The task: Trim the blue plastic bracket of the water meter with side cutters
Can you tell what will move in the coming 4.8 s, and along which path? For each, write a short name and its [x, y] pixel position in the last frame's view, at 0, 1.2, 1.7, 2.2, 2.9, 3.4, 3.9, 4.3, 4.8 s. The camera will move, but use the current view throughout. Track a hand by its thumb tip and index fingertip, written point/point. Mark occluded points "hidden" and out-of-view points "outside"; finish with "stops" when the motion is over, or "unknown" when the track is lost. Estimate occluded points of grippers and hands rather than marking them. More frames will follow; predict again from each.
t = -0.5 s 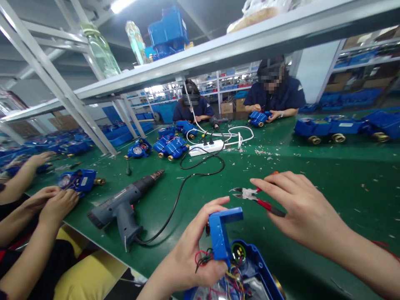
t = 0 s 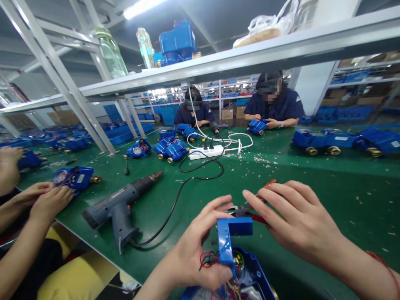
red-handled side cutters: [251, 214] [268, 234] [268, 236] [267, 238] [267, 234] [268, 237] [276, 243] [296, 253] [283, 248]
blue plastic bracket: [227, 238] [231, 245] [235, 250] [235, 253] [235, 249] [236, 253] [238, 248] [245, 250] [240, 246]
left hand: [238, 291]/[237, 222] outside/[241, 218] outside/[250, 238] outside/[253, 239] outside/[255, 237] outside/[254, 237] [254, 299]/[255, 235] outside/[256, 234] [258, 297]/[251, 229]
right hand: [262, 207]/[246, 194] [288, 227]/[251, 216] [275, 224]/[253, 218] [274, 226]/[252, 220] [277, 225]/[256, 221] [275, 226]/[253, 221] [293, 227]/[267, 225] [318, 239]/[284, 228] [310, 245]/[264, 225]

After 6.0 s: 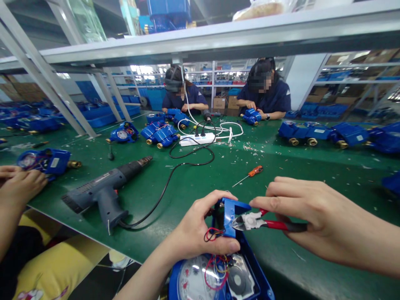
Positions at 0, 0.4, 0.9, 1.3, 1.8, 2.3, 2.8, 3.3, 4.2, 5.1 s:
red-handled side cutters: [263, 221] [264, 222] [259, 224] [262, 224] [277, 174] [268, 180] [237, 179] [203, 170] [212, 180] [214, 184]
blue plastic bracket: [229, 217] [229, 217] [224, 212] [221, 208] [222, 212] [218, 212] [222, 212] [218, 212] [205, 197] [205, 197]
open blue water meter: [220, 273] [220, 273] [220, 273] [220, 273] [220, 273] [220, 273] [220, 273] [220, 273] [220, 273] [213, 237]
left hand: [245, 252]/[237, 204] [245, 252]/[236, 203] [240, 236]/[226, 196] [238, 230]/[223, 192] [237, 238]/[227, 193] [224, 242]/[224, 192] [204, 216]/[205, 205] [197, 201]/[197, 201] [194, 174]/[196, 173] [191, 187]/[190, 193]
right hand: [277, 213]/[259, 215] [277, 216]/[259, 218] [281, 230]/[261, 230] [280, 227]/[262, 227] [292, 182]/[278, 166] [272, 187]/[260, 168] [242, 189]/[232, 175] [205, 181]/[200, 172] [216, 180]/[208, 169] [210, 193]/[212, 190]

